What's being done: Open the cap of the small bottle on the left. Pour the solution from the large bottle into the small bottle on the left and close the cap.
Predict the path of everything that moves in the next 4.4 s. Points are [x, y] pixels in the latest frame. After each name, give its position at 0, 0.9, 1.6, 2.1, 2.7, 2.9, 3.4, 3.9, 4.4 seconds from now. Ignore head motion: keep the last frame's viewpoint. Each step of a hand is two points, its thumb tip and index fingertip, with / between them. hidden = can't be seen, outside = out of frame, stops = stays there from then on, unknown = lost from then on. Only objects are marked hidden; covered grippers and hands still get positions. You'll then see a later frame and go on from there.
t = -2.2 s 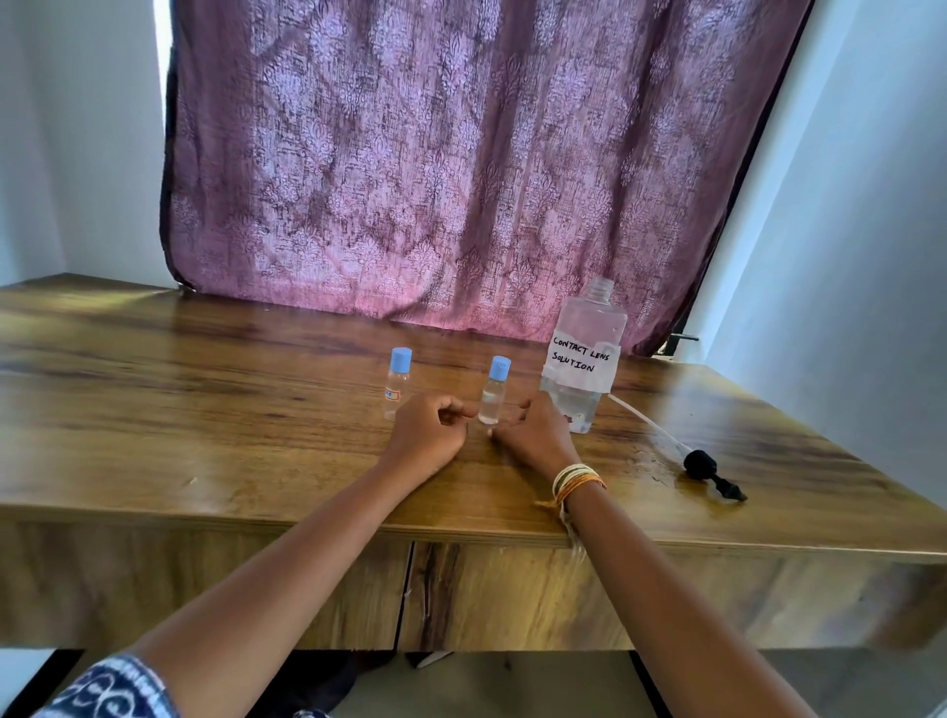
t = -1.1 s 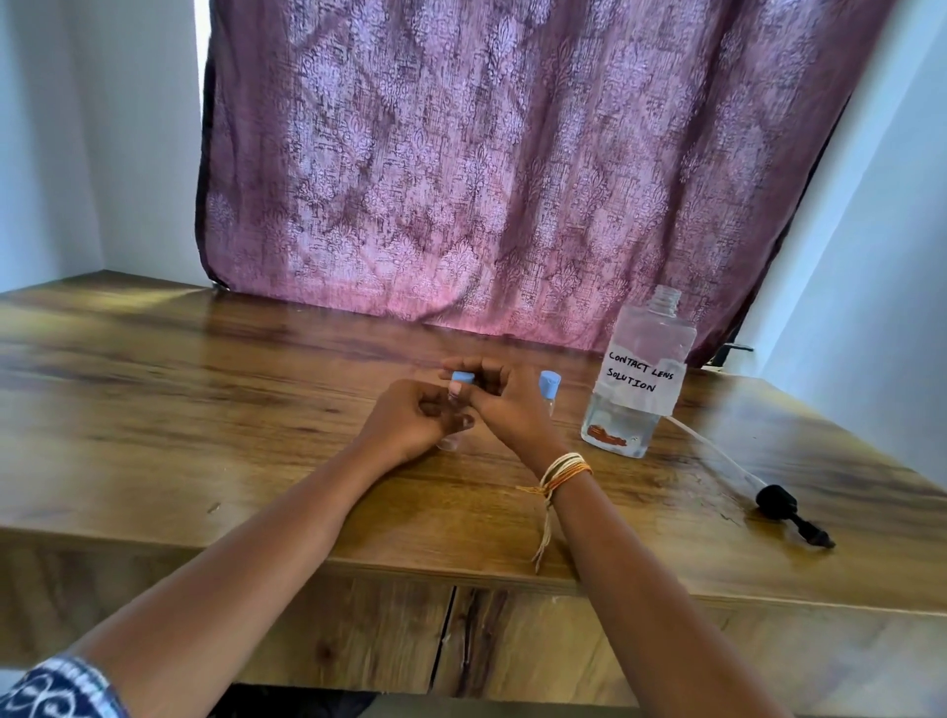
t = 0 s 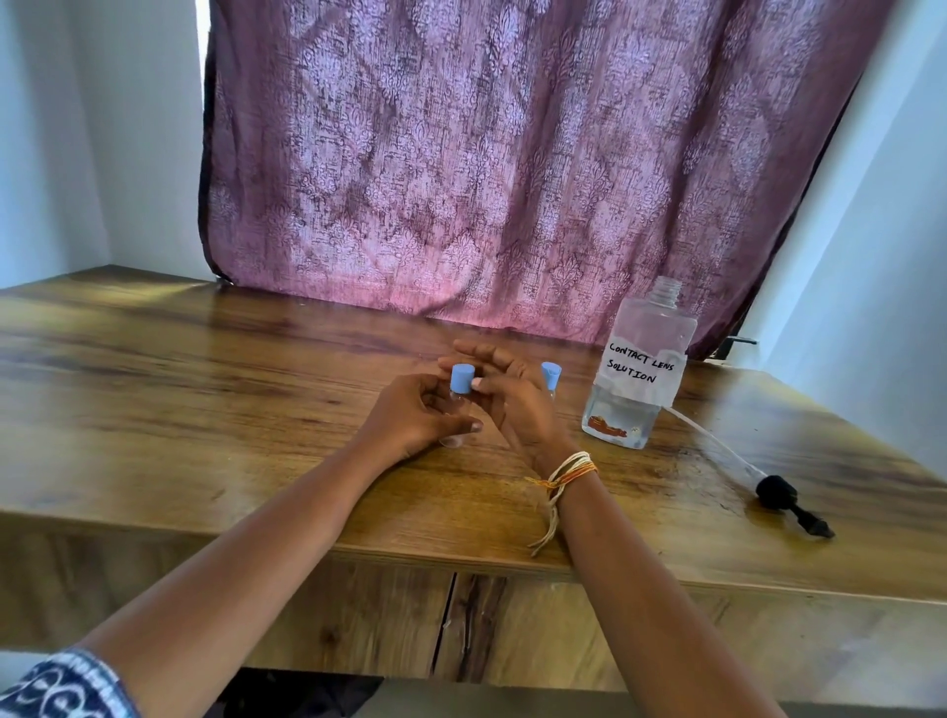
small clear bottle: [456, 417] [456, 416] [457, 411] [454, 407] [520, 446] [561, 452] [569, 454] [563, 451] [562, 452]
small blue cap: [462, 378] [463, 374] [483, 364] [474, 406] stops
large labeled solution bottle: [639, 367] [639, 367] [639, 367] [639, 367] [639, 367] [639, 367] [638, 371] [639, 376] [647, 393]
left hand: [480, 426]/[464, 403] [480, 428]/[460, 406] [481, 431]/[455, 411] [458, 430]/[461, 406] [526, 471]/[519, 438] [561, 480]/[553, 442] [574, 441]/[582, 419] [564, 430]/[578, 422] [567, 433]/[578, 427]
right hand: [466, 385]/[455, 353] [453, 384]/[452, 361] [482, 368]/[481, 363] [481, 412]/[468, 377] [589, 414]/[587, 413] [638, 364]/[677, 346] [616, 341]/[652, 324] [607, 396]/[645, 347] [596, 406]/[627, 362]

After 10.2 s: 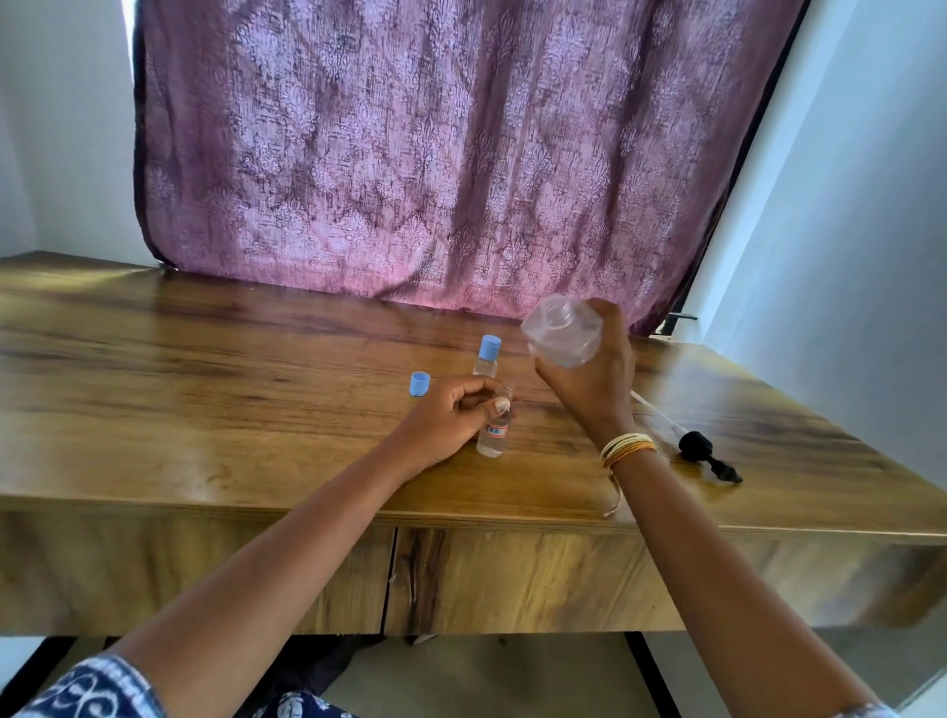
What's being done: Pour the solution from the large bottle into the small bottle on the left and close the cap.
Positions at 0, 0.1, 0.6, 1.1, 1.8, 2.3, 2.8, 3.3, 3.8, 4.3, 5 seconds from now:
small clear bottle: [494, 426] [496, 425] [495, 422] [446, 417] [390, 404] stops
small blue cap: [419, 383] [419, 383] [419, 383] [419, 385] [419, 387] [414, 361] [393, 356] [391, 353] [392, 366] stops
left hand: [505, 404]/[513, 396] [505, 405]/[514, 396] [502, 400]/[512, 393] [456, 392]/[469, 386] [395, 381]/[407, 368] [399, 385]/[403, 373] [398, 388]/[403, 382] [397, 390]/[400, 385] [398, 388]/[405, 377] stops
right hand: [536, 347]/[585, 306] [547, 327]/[601, 292] [553, 312]/[621, 286] [517, 376]/[512, 368] [424, 396]/[408, 381] [424, 374]/[408, 352] [387, 361]/[397, 350] [359, 349]/[411, 346] [385, 347]/[403, 352] [399, 369]/[383, 323] [392, 372]/[397, 350]

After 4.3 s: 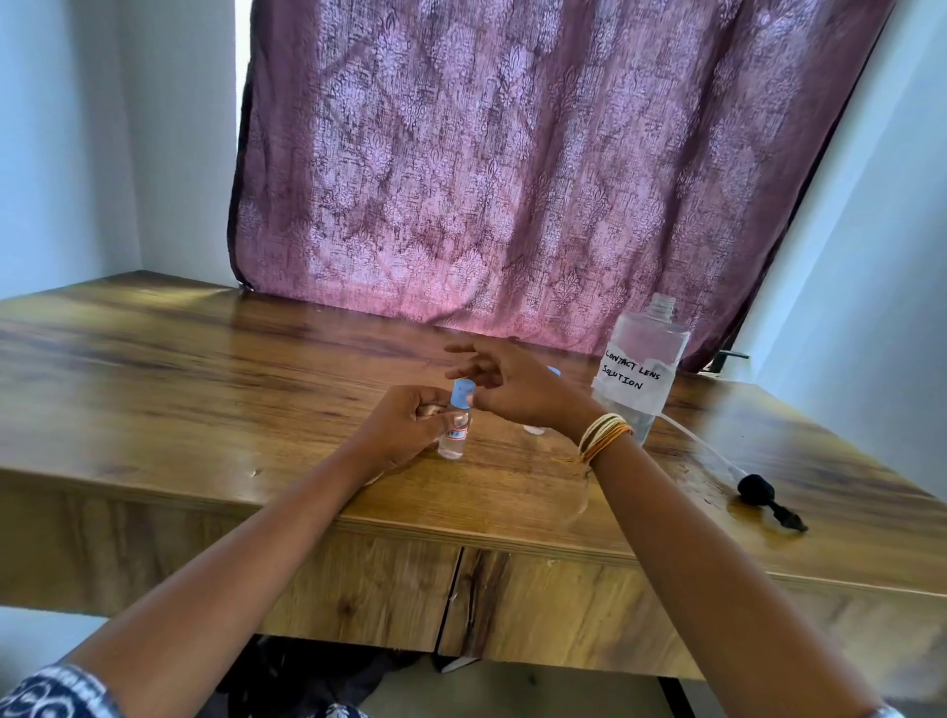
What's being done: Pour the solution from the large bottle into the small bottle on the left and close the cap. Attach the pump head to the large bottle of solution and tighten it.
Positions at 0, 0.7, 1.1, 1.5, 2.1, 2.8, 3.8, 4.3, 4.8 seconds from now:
large labeled solution bottle: [638, 375] [638, 375] [638, 375] [638, 375] [637, 385] [626, 390] [613, 410] stops
black pump head with tube: [756, 490] [756, 490] [756, 490] [756, 490] [754, 476] [770, 389] [816, 26] [760, 101] [840, 49]
left hand: [462, 415]/[472, 406] [458, 416]/[468, 405] [454, 419]/[441, 373] [472, 379]/[487, 360] [663, 325]/[642, 293] [662, 309]/[654, 308] [653, 327]/[641, 339] [656, 323]/[642, 332] [657, 321]/[632, 325]
right hand: [468, 398]/[453, 353] [460, 401]/[465, 380] [467, 414]/[475, 377] [524, 435]/[521, 409] [724, 479]/[743, 464] [717, 389]/[726, 384] [756, 45]/[769, 58] [701, 123]/[712, 141] [783, 50]/[790, 73]

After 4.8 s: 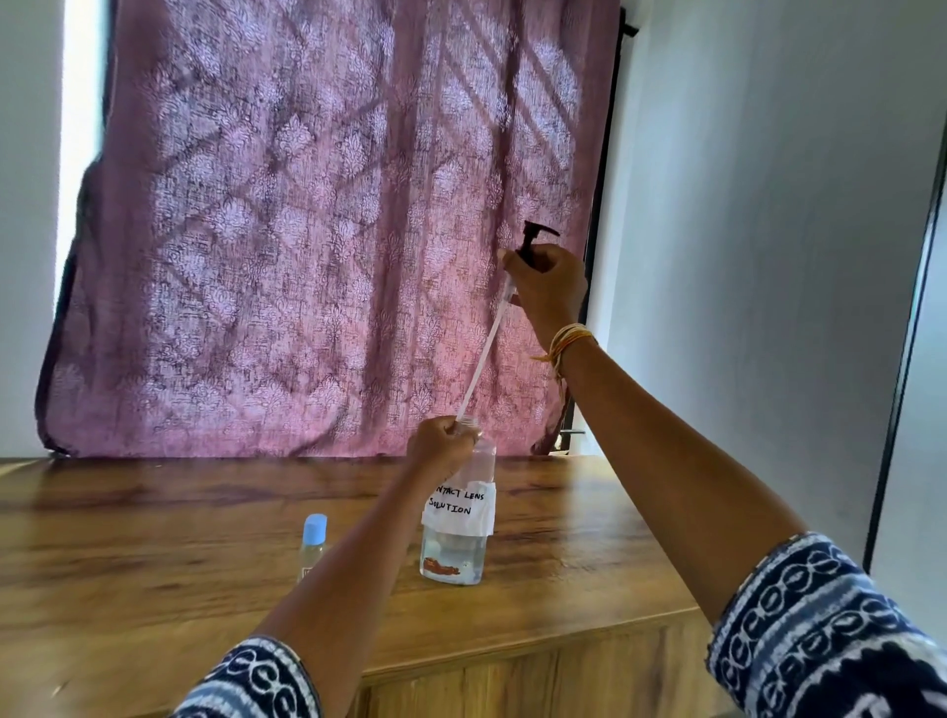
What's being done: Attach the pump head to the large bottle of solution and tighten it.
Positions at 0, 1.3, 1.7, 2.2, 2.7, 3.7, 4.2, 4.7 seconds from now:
black pump head with tube: [524, 256] [469, 409] stops
left hand: [476, 430]/[461, 435] [484, 434]/[476, 433] [488, 445]/[473, 446] [490, 450]/[475, 447] [490, 448]/[474, 447] [491, 450]/[477, 445] stops
right hand: [500, 251]/[511, 261] [444, 417]/[474, 407] [468, 431]/[462, 401] [452, 416]/[460, 397] [463, 430]/[461, 402] [456, 429]/[468, 411] [450, 431]/[460, 412] [447, 427]/[447, 410]

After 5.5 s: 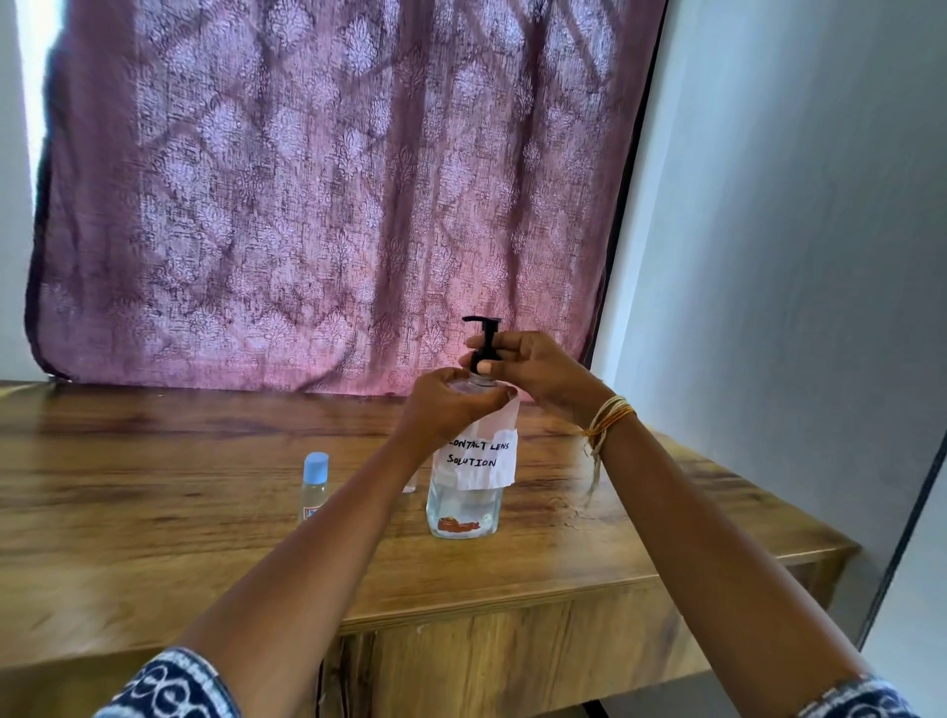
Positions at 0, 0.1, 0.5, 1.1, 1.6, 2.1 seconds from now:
small clear bottle: [312, 502] [312, 502] [312, 502] [312, 502] [325, 503] [375, 462]
small blue cap: [315, 468] [315, 468] [315, 468] [315, 468] [332, 464] [379, 428]
large labeled solution bottle: [472, 456] [472, 457] [470, 452] [475, 448] [466, 437] [464, 419]
black pump head with tube: [485, 357] [485, 357] [482, 353] [487, 355] [479, 350] [473, 341]
left hand: [511, 392]/[493, 392] [512, 392]/[491, 391] [507, 388]/[503, 376] [382, 494]/[376, 481] [333, 509]/[313, 496] [371, 473]/[364, 461]
right hand: [481, 372]/[472, 349] [477, 372]/[472, 349] [472, 369]/[493, 344] [442, 523]/[486, 463] [434, 500]/[479, 454] [438, 484]/[475, 447]

